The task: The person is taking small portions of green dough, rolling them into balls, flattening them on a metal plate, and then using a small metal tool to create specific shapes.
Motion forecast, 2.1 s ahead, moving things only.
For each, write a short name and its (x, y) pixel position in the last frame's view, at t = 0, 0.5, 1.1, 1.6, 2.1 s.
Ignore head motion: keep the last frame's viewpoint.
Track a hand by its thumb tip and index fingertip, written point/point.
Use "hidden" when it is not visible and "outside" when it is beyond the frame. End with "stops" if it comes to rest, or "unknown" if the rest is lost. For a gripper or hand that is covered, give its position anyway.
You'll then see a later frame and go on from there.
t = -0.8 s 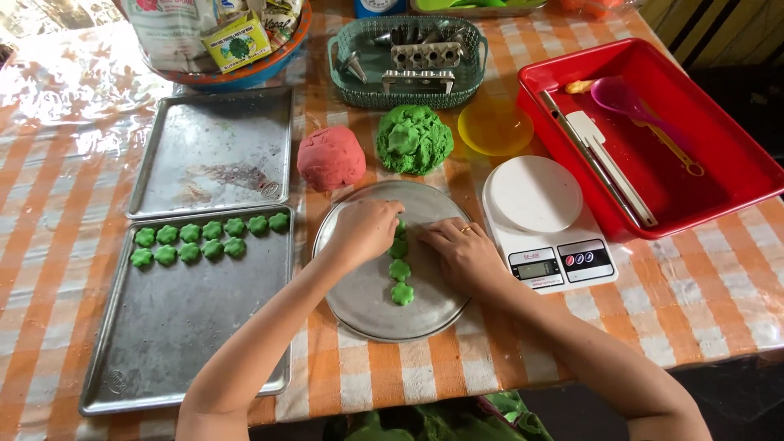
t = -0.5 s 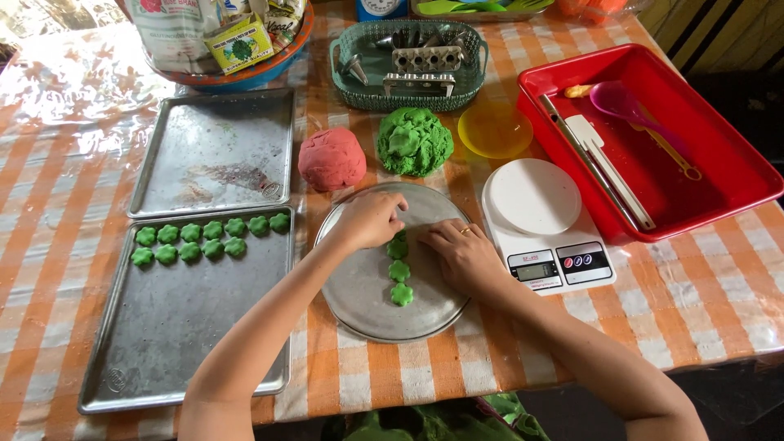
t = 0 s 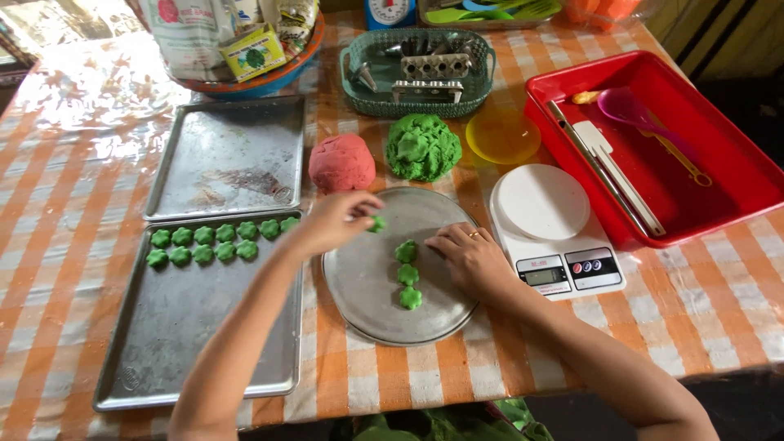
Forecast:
green flower-shaped dough piece: (376, 223) (267, 248) stops
left hand: (369, 228)/(380, 210) (263, 246)/(268, 238) (268, 248)/(267, 241) (320, 239)/(312, 233) (406, 256)/(399, 243)

